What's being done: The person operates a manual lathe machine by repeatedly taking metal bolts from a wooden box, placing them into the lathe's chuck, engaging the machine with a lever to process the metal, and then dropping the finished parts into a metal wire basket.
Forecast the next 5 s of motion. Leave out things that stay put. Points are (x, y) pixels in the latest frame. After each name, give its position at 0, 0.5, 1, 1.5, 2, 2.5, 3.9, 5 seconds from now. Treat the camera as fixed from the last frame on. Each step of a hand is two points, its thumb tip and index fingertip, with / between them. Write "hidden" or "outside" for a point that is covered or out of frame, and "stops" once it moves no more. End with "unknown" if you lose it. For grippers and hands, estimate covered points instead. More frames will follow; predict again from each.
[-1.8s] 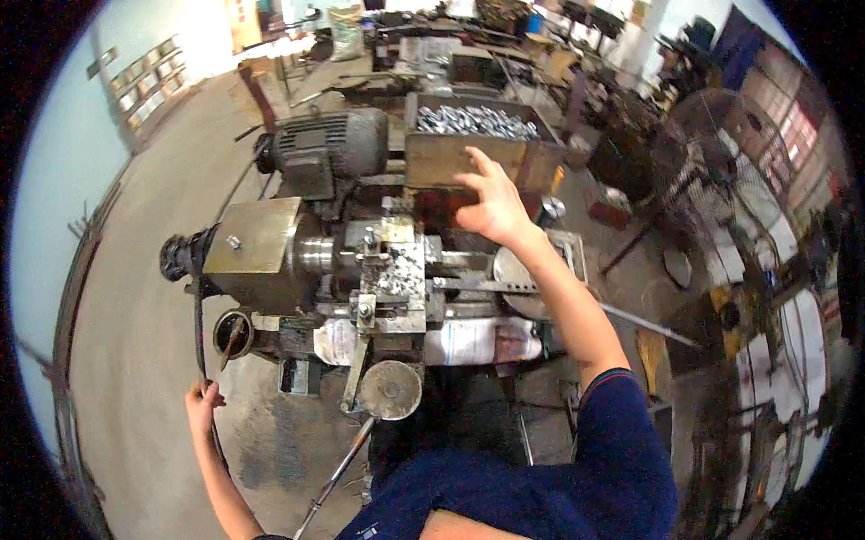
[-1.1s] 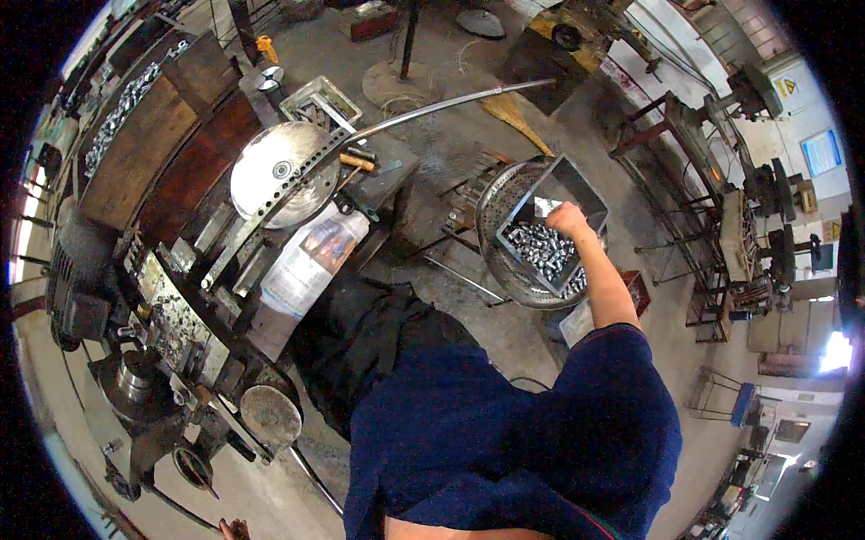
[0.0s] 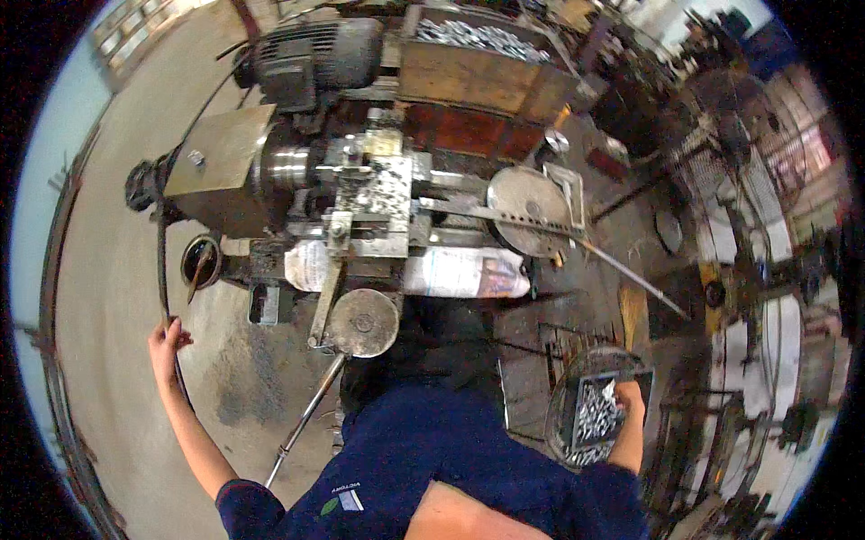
long curved clamping lever: (165, 304) (166, 312) (165, 343) (130, 339) (145, 353) (145, 353) (145, 353) (168, 320)
short black switch handle: hidden hidden hidden hidden (246, 315) (248, 305) (258, 301) (257, 308)
left hand: (174, 320)/(177, 321) (188, 333)/(174, 329) (194, 369)/(185, 373) (133, 367)/(134, 365) (257, 323)/(246, 310) (249, 318)/(243, 303) (263, 307)/(252, 318) (189, 351)/(178, 361)
right hand: (615, 390)/(616, 393) (428, 221)/(402, 194) (319, 188)/(324, 172) (314, 182)/(318, 173) (514, 212)/(510, 187) (637, 294)/(643, 281) (631, 282)/(639, 276) (321, 199)/(319, 190)

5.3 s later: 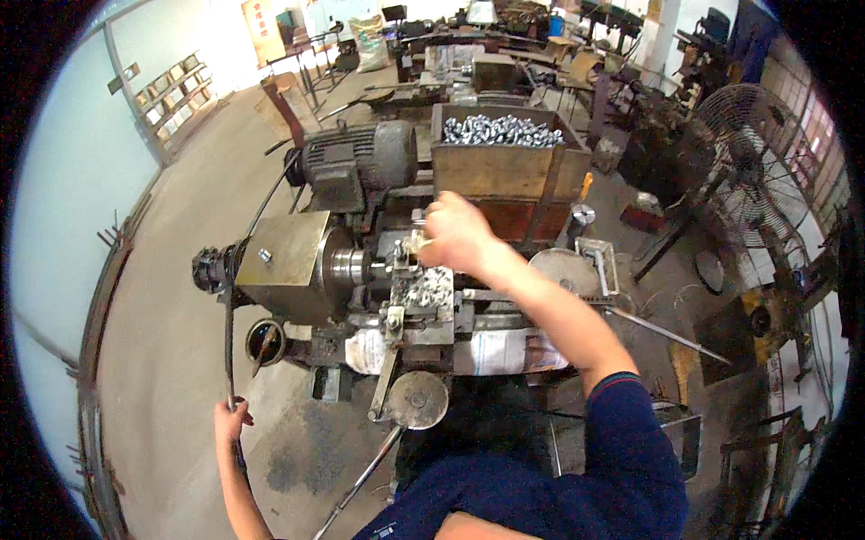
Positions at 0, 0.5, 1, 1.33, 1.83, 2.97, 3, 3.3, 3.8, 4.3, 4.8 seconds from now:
long curved clamping lever: (230, 378) (230, 356) (219, 339) (218, 350) (227, 357) (235, 379) (234, 378) (231, 384) (222, 391) (207, 412) (207, 412)
left hand: (246, 405)/(243, 404) (243, 393)/(242, 395) (236, 377)/(236, 381) (230, 375)/(230, 380) (228, 389)/(229, 395) (250, 394)/(252, 397) (250, 393)/(252, 397) (248, 396)/(250, 399) (224, 419)/(220, 418) (265, 384)/(260, 380) (309, 390)/(305, 380)
right hand: (432, 251)/(440, 239) (558, 274)/(555, 244) (677, 445)/(676, 449) (645, 450)/(652, 451) (665, 436)/(671, 433) (389, 287)/(390, 273) (388, 287)/(390, 272) (371, 283)/(378, 272) (371, 287)/(370, 274) (452, 283)/(445, 262) (661, 339)/(667, 319)

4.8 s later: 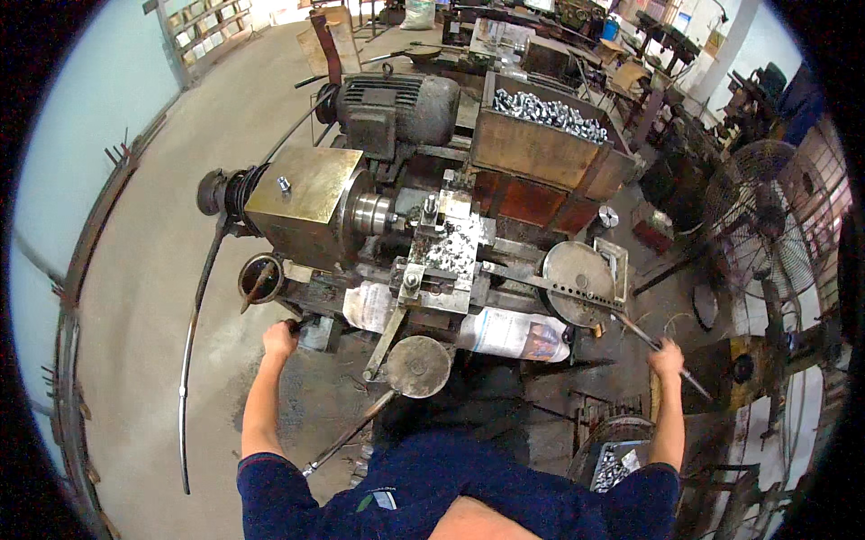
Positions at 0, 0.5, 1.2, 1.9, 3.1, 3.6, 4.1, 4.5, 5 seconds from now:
long curved clamping lever: (188, 344) (188, 344) (188, 344) (188, 344) (217, 293) (227, 261) (225, 261) (208, 286) (221, 298)
straight steel feed lever: (662, 354) (601, 390) (646, 374) (663, 363) stops
lathe tool carriage: (442, 252) (424, 256) (432, 256) (441, 255) stops
left hand: (294, 338)/(292, 326) (276, 386)/(273, 381) (305, 335)/(294, 323) (307, 353)/(300, 345) (225, 336)/(223, 336) (223, 331)/(224, 328) (225, 334)/(226, 332) (214, 329)/(215, 332) (226, 332)/(229, 331)
right hand: (653, 355)/(662, 337) (596, 430)/(606, 426) (650, 384)/(658, 383) (597, 376)/(604, 357) (538, 155)/(542, 122) (635, 426)/(641, 427) (620, 461)/(628, 465) (615, 454)/(622, 459) (692, 401)/(696, 386)

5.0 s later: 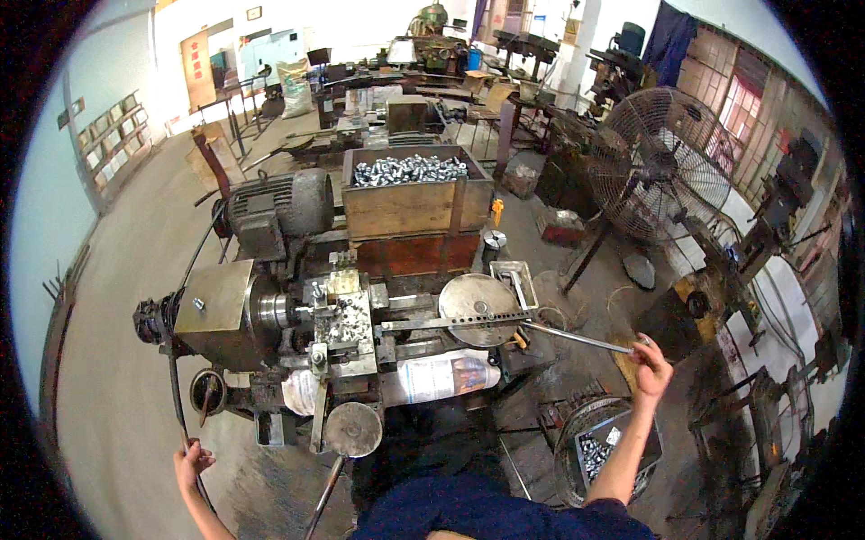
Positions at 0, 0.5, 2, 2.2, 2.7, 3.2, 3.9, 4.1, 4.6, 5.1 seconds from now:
long curved clamping lever: (180, 412) (186, 428) (153, 447) (148, 443) (166, 455) stops
straight steel feed lever: (588, 340) (588, 340) (588, 340) (588, 340) (588, 340) (575, 370) (553, 391) (587, 368) (601, 336) (597, 340)
small metal bolt: (639, 340) (367, 302) hidden (305, 303) (302, 310) stops
left hand: (194, 442)/(197, 443) (205, 452)/(195, 450) (154, 471)/(153, 469) (152, 464)/(149, 461) (256, 439)/(254, 432) (254, 481)/(249, 476) (246, 451)/(241, 446) (252, 437)/(240, 426) (274, 434)/(262, 431) (203, 408)/(195, 398)
right hand: (639, 362)/(635, 348) (376, 328)/(367, 322) (291, 322)/(294, 314) (297, 314)/(293, 302) (523, 318)/(515, 304) (591, 389)/(597, 380) (572, 422)/(579, 419) (599, 377)/(607, 374) (604, 341)/(613, 328) (410, 329)/(400, 295)

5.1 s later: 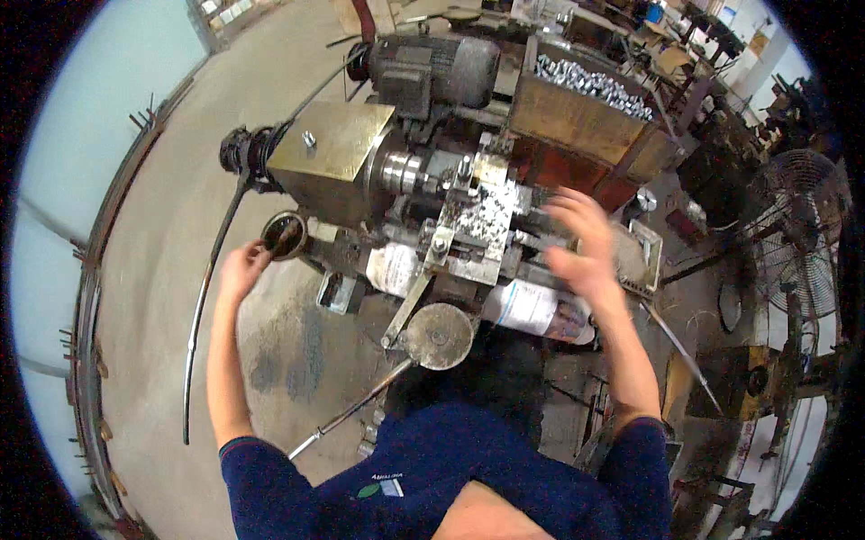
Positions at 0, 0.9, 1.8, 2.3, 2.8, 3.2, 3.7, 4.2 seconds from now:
long curved clamping lever: (203, 297) (239, 265) (242, 236) (228, 241) (239, 257) (239, 261) (237, 285) (236, 300)
small metal bolt: hidden hidden hidden hidden hidden (680, 369) (437, 182) hidden
left hand: (266, 256)/(262, 243) (251, 290)/(248, 291) (242, 273)/(243, 271) (227, 266)/(231, 270) (245, 277)/(249, 279) (246, 278)/(250, 279) (249, 323)/(237, 326) (251, 328)/(240, 329)
right hand: (548, 255)/(554, 212) (561, 112)/(557, 68) (654, 450)/(653, 451) (630, 455)/(631, 460) (645, 459)/(643, 459) (690, 375)/(681, 371) (451, 212)/(448, 199) (428, 197)/(436, 186)

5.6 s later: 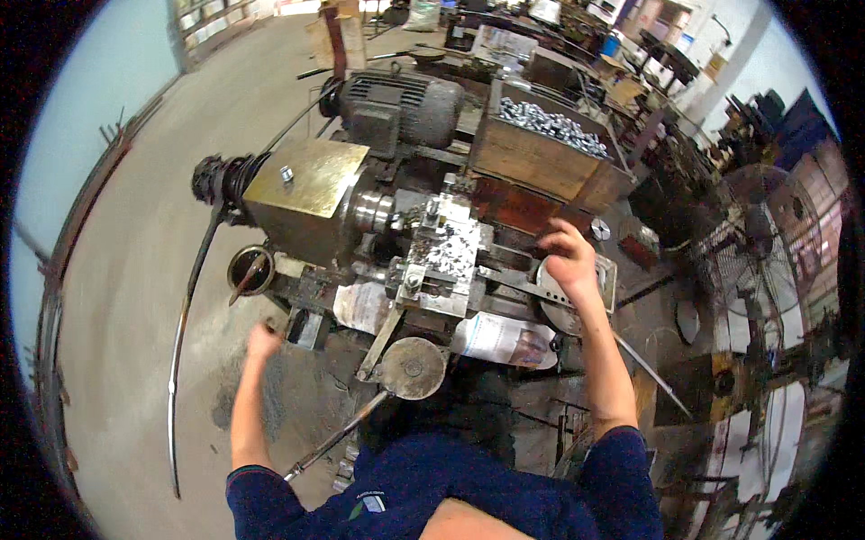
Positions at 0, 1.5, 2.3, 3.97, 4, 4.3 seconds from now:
long curved clamping lever: (180, 337) (180, 337) (180, 337) (208, 277) (208, 277) (197, 275)
straight steel feed lever: (651, 374) (584, 398) (650, 363) (679, 361) stops
short black switch handle: (274, 328) (290, 324) (300, 320) hidden hidden hidden
left hand: (279, 331)/(272, 324) (276, 338)/(269, 328) (297, 334)/(286, 325) (213, 328)/(215, 321) (212, 327)/(214, 319) (199, 308)/(206, 307)
right hand: (551, 260)/(545, 244) (580, 440)/(587, 436) (637, 367)/(649, 350) (594, 271)/(599, 246) (603, 287)/(608, 262) (639, 428)/(640, 423)

